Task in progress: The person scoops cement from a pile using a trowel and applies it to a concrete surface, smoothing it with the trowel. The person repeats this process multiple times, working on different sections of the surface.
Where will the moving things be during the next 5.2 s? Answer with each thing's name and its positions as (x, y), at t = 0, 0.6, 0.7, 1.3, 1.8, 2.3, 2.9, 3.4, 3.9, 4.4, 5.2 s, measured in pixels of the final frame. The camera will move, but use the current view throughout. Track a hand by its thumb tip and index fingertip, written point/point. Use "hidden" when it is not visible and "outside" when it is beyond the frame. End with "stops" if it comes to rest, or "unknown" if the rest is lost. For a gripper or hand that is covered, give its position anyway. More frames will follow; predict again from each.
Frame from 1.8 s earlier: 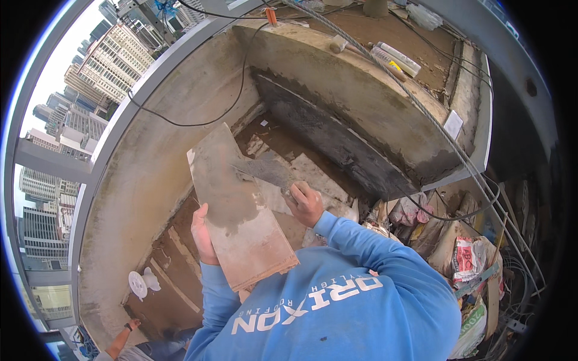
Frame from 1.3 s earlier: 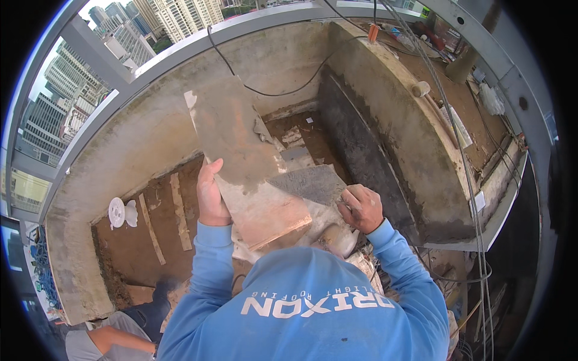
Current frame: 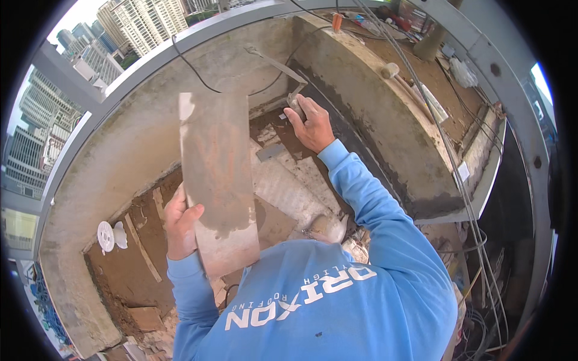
metal pointed trowel: (282, 69) (394, 123) (384, 163) (315, 174) (267, 222) (257, 211) (258, 208) (279, 222) (240, 239) (232, 220) (185, 184)
rectangular cement-smeared hand board: (219, 180) (155, 221) (166, 217) (198, 241) (228, 289) (209, 279) (197, 223) (240, 256) (253, 285) (242, 275) (181, 187)
left hand: (198, 208)/(198, 175) (136, 225)/(146, 216) (144, 223)/(155, 214) (183, 253)/(186, 242) (218, 298)/(222, 294) (195, 288)/(201, 282) (187, 233)/(194, 224) (235, 264)/(237, 261) (248, 294)/(251, 289) (241, 284)/(241, 281) (186, 199)/(175, 193)
right hand: (290, 112)/(297, 99) (384, 144)/(389, 142) (385, 170)/(391, 171) (325, 192)/(327, 186) (277, 228)/(281, 224) (265, 224)/(271, 221) (270, 218)/(273, 216) (289, 218)/(291, 216) (248, 241)/(253, 239) (240, 221)/(245, 217) (219, 194)/(207, 179)

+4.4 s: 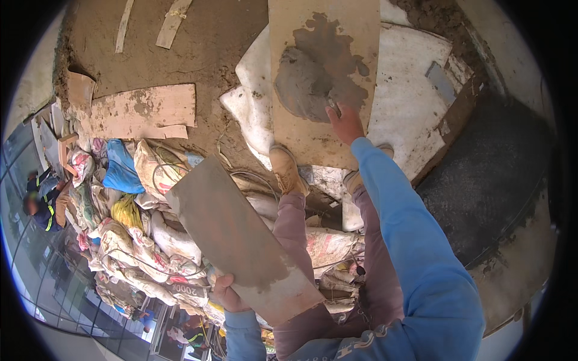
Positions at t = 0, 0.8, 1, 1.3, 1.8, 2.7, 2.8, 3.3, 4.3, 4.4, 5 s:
metal pointed trowel: (318, 88) hidden hidden hidden hidden hidden hidden hidden (455, 278) (452, 280) (465, 275)

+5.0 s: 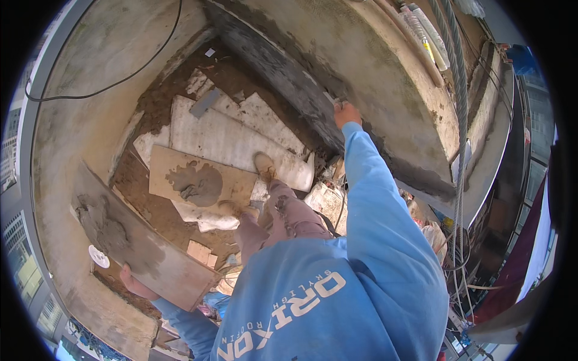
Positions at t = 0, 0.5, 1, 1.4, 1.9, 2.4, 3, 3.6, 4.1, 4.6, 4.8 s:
metal pointed trowel: (332, 97) (253, 97) (199, 125) (204, 129) (399, 116) (363, 132) (311, 82) (244, 100) (397, 108) (371, 140) (376, 134)
rectangular cement-smeared hand board: (134, 242) (167, 188) (157, 191) (167, 194) (158, 196) (150, 214) (180, 180) (199, 159) (157, 188) (133, 204) (147, 206)
left hand: (121, 267)/(122, 245) (150, 217)/(146, 187) (161, 244)/(152, 206) (165, 245)/(158, 220) (147, 228)/(138, 199) (139, 240)/(131, 218) (158, 200)/(155, 172) (193, 220)/(184, 189) (154, 218)/(145, 199) (123, 224)/(114, 210) (138, 226)/(127, 211)
right hand: (337, 105)/(344, 104) (310, 152)/(308, 122) (278, 177)/(271, 145) (271, 171)/(271, 148) (386, 151)/(400, 144) (364, 146)/(372, 146) (341, 133)/(345, 116) (270, 145)/(282, 109) (391, 143)/(403, 131) (371, 150)/(377, 153) (375, 150)/(384, 147)

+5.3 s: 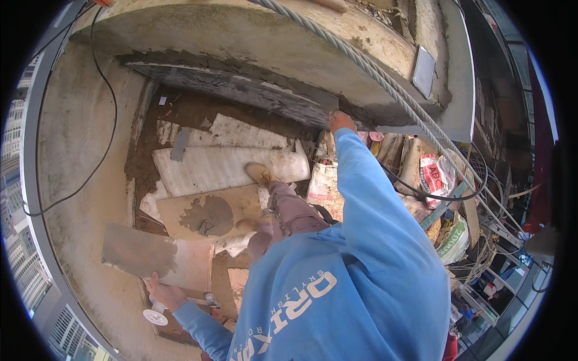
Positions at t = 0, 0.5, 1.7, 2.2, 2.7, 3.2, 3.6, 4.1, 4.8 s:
metal pointed trowel: (325, 102) (345, 122) (268, 92) (324, 108) (313, 93) (345, 112) (349, 124) (353, 118) (293, 107)
rectangular cement-smeared hand board: (158, 257) (167, 253) (162, 283) (157, 293) (161, 287) (162, 292) (159, 286) (162, 293) (142, 295)
left hand: (154, 273)/(144, 265) (163, 271)/(154, 254) (157, 300)/(152, 284) (154, 309)/(150, 296) (154, 302)/(151, 287) (158, 309)/(152, 295) (154, 305)/(151, 290) (159, 310)/(157, 294) (141, 313)/(139, 296)
right hand: (331, 118)/(336, 117) (352, 131)/(357, 136) (273, 103)/(281, 106) (331, 116)/(338, 119) (325, 108)/(332, 110) (351, 121)/(358, 124) (358, 133)/(363, 140) (359, 133)/(365, 132) (296, 117)/(303, 117)

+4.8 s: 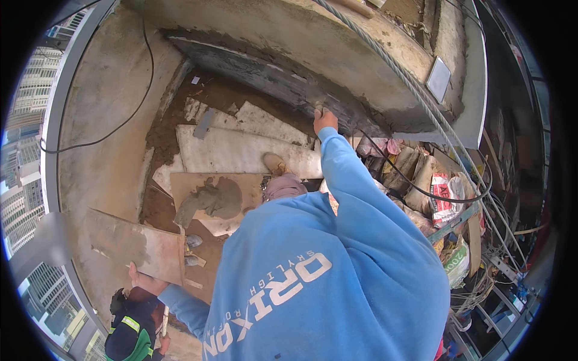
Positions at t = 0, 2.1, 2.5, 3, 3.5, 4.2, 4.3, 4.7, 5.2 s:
metal pointed trowel: (317, 101) (164, 183) (210, 148) (225, 181) (206, 186) (215, 197) (209, 200) (178, 245) (105, 270)
rectangular cement-smeared hand board: (135, 246) (118, 263) (125, 296) (206, 297) (239, 270) (235, 272) (230, 269) (197, 252) (144, 262)
left hand: (129, 263)/(133, 248) (112, 287)/(109, 263) (133, 325)/(123, 308) (212, 320)/(207, 307) (239, 288)/(239, 280) (237, 284)/(238, 278) (233, 279)/(234, 274) (204, 259)/(199, 254) (149, 276)/(140, 264)
right hand: (319, 111)/(325, 112) (193, 170)/(198, 167) (236, 158)/(247, 160) (242, 175)/(239, 170) (218, 183)/(214, 181) (220, 204)/(224, 202) (217, 205)/(219, 203) (196, 248)/(186, 241) (157, 291)/(135, 281)

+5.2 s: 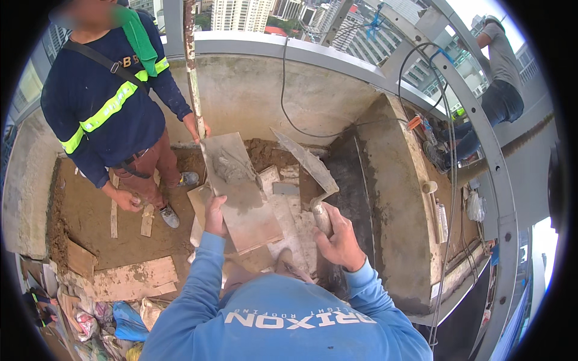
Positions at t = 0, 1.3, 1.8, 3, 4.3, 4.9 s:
metal pointed trowel: (309, 164) (379, 130) (417, 196) (376, 213) (407, 163) (376, 209)
rectangular cement-smeared hand board: (242, 191) (347, 166) (274, 170) (294, 174) (342, 175) (314, 189)
left hand: (225, 199)/(231, 185) (335, 182)/(331, 167) (265, 173)/(259, 165) (291, 177)/(288, 172) (338, 179)/(329, 170) (314, 192)/(303, 186)
right hand: (316, 230)/(319, 204) (387, 157)/(395, 144) (410, 211)/(417, 207) (375, 220)/(378, 224) (401, 181)/(407, 177) (373, 220)/(376, 225)

